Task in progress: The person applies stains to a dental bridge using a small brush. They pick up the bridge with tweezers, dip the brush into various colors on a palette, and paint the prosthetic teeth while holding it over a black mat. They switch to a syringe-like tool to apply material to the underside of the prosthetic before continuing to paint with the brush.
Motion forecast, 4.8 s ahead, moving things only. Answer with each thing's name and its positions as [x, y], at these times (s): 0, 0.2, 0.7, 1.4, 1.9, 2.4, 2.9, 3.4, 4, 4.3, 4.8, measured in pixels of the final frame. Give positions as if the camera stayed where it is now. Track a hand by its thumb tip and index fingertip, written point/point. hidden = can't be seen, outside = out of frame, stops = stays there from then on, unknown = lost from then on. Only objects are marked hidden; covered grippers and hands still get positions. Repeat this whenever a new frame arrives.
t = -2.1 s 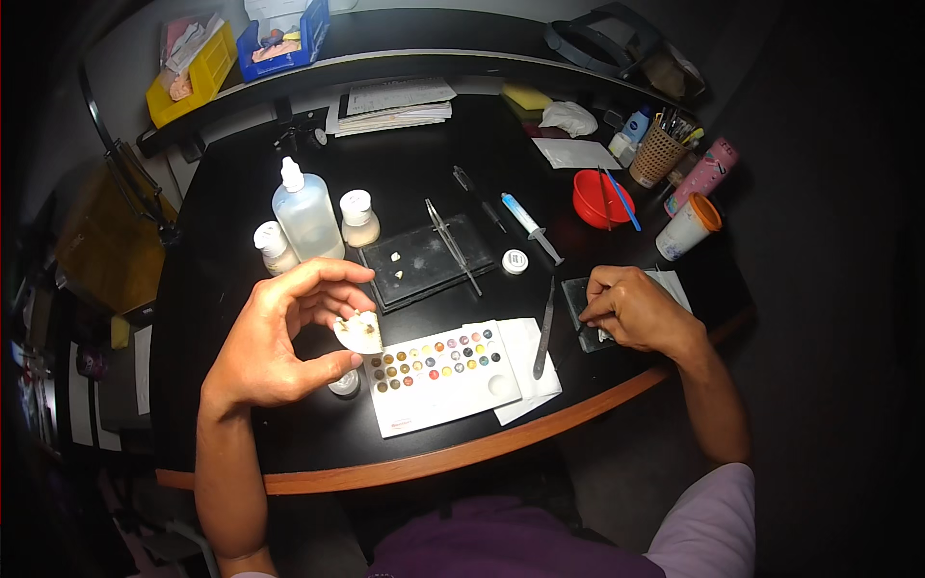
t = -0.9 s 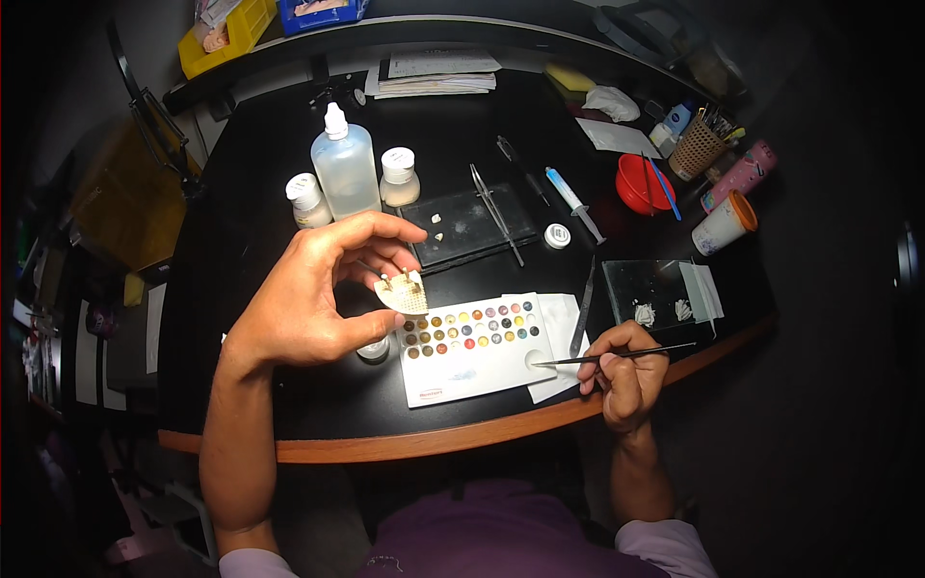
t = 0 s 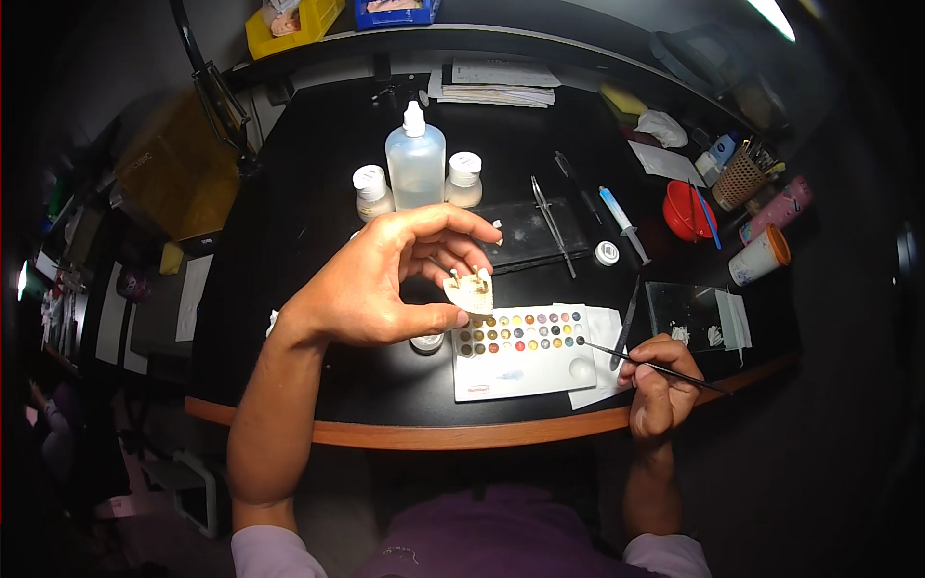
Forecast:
white honeycomb firing tray with pegs: [470, 292] [463, 291] [468, 293] [469, 294] [479, 310] [480, 318] stops
thin black paintbrush: [655, 367] [669, 377] [662, 373] [664, 371] [587, 361] [583, 391] [582, 398] stops
left hand: [465, 328]/[494, 241] [457, 320]/[487, 235] [457, 324]/[490, 240] [461, 325]/[492, 241] [471, 348]/[512, 256] [464, 354]/[514, 273] [467, 352]/[510, 277] stops
right hand: [647, 372]/[638, 355] [648, 378]/[646, 370] [643, 377]/[637, 376] [647, 375]/[643, 369] [561, 353]/[592, 344] [536, 353]/[560, 355] [533, 356]/[554, 359] stops

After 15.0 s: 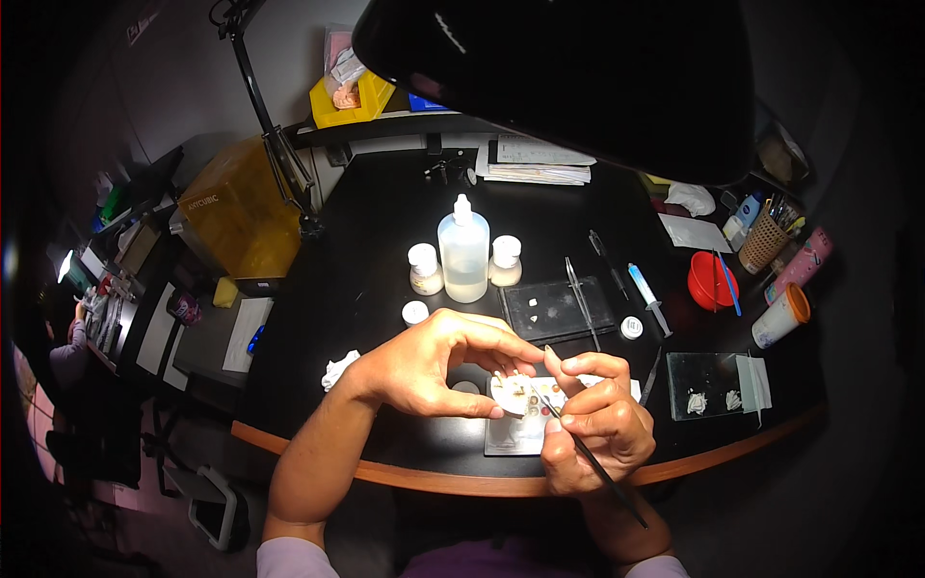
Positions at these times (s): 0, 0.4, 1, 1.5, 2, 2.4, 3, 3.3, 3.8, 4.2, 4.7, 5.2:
white honeycomb firing tray with pegs: [512, 393] [511, 393] [512, 394] [491, 356] [509, 383] [517, 398] [517, 400] [517, 401] [518, 401] [518, 402] [491, 352] [478, 342]
thin black paintbrush: [588, 455] [588, 459] [587, 461] [627, 440] [590, 447] [583, 462] [583, 466] [585, 466] [587, 466] [592, 471] [638, 446] [673, 434]
left hand: [500, 418]/[542, 357] [500, 418]/[542, 357] [499, 418]/[541, 357] [487, 382]/[515, 321] [495, 406]/[534, 344] [500, 421]/[545, 361] [501, 422]/[546, 364] [501, 422]/[547, 365] [502, 422]/[551, 366] [500, 424]/[547, 365] [486, 376]/[513, 317] [475, 357]/[498, 306]
right hand: [552, 421]/[566, 423] [547, 427]/[567, 427] [547, 429]/[567, 430] [598, 417]/[616, 416] [550, 417]/[569, 417] [549, 431]/[566, 436] [548, 436]/[568, 441] [550, 436]/[569, 439] [554, 435]/[571, 442] [556, 439]/[575, 443] [611, 416]/[628, 417] [656, 415]/[669, 412]

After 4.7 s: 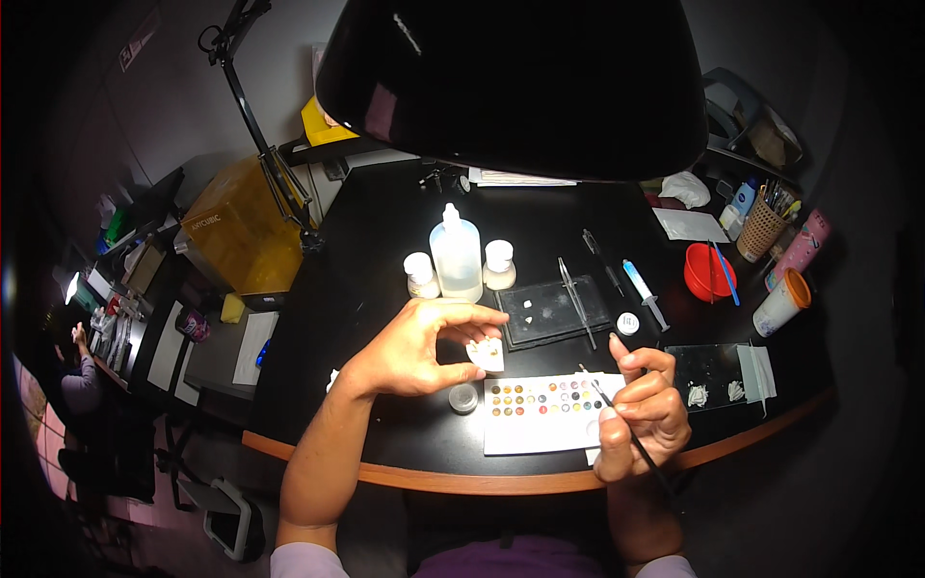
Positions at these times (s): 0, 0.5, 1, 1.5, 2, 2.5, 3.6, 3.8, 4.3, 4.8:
thin black paintbrush: [633, 441] [671, 428] [641, 350] [575, 303] [566, 300] [596, 304] [601, 324] [601, 326] [599, 333] [597, 340]
small white dental crown: [526, 303] [526, 303] [526, 303] [530, 305] [530, 305] [537, 317] [534, 332] stops
left hand: [483, 377]/[507, 319] [474, 360]/[494, 309] [475, 361]/[491, 308] [479, 363]/[492, 306] [448, 340]/[484, 294] [515, 336]/[518, 313] [528, 341]/[534, 325] stops
right hand: [605, 413]/[622, 413] [653, 410]/[667, 406] [607, 322]/[609, 318] [545, 302]/[545, 294] [544, 302]/[541, 297] [544, 320]/[553, 307] [547, 334]/[557, 324] [545, 333]/[554, 323] stops

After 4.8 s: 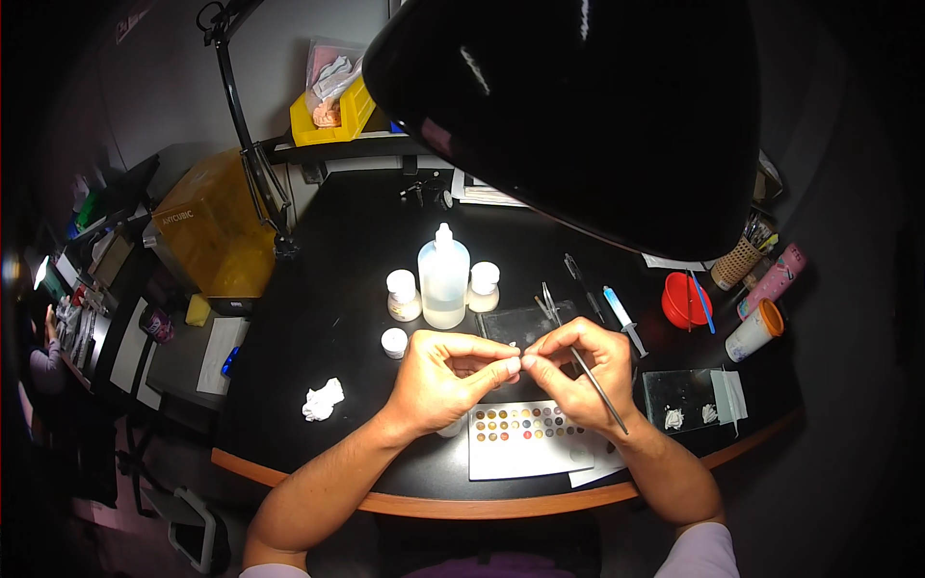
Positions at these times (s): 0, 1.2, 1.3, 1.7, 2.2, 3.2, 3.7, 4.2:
thin black paintbrush: [582, 367] [604, 327] [609, 335] [595, 385] [587, 393] stops
metal tweezers: [549, 302] [567, 306] [566, 308] [546, 353] [538, 356] stops
small white dental crown: [520, 358] [505, 357] stops
left hand: [513, 367]/[516, 351] [500, 365]/[505, 328] [497, 360]/[501, 326] [489, 356]/[494, 321] [490, 363]/[498, 326] stops
right hand: [532, 353]/[541, 352] [582, 318]/[587, 306] [579, 326]/[585, 316] [541, 356]/[566, 363] [534, 361]/[560, 368] [534, 363]/[560, 369] [543, 363]/[563, 372] [543, 364]/[560, 371]

